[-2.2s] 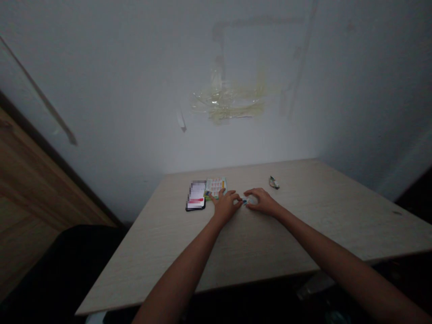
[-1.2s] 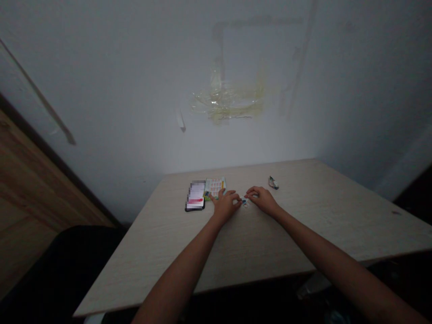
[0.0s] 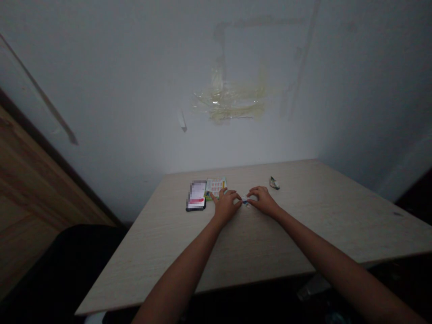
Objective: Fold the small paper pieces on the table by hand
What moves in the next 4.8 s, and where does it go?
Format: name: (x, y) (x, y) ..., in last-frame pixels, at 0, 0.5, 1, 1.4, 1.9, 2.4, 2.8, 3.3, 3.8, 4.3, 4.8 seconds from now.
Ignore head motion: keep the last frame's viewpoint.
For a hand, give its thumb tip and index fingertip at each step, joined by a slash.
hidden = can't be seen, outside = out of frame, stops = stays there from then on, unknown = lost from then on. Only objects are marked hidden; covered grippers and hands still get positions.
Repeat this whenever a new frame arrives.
left hand: (242, 201)/(241, 201) (242, 203)/(239, 199) (241, 200)/(239, 198) (240, 199)/(238, 197) (240, 196)/(240, 190) (239, 198)/(240, 198) stops

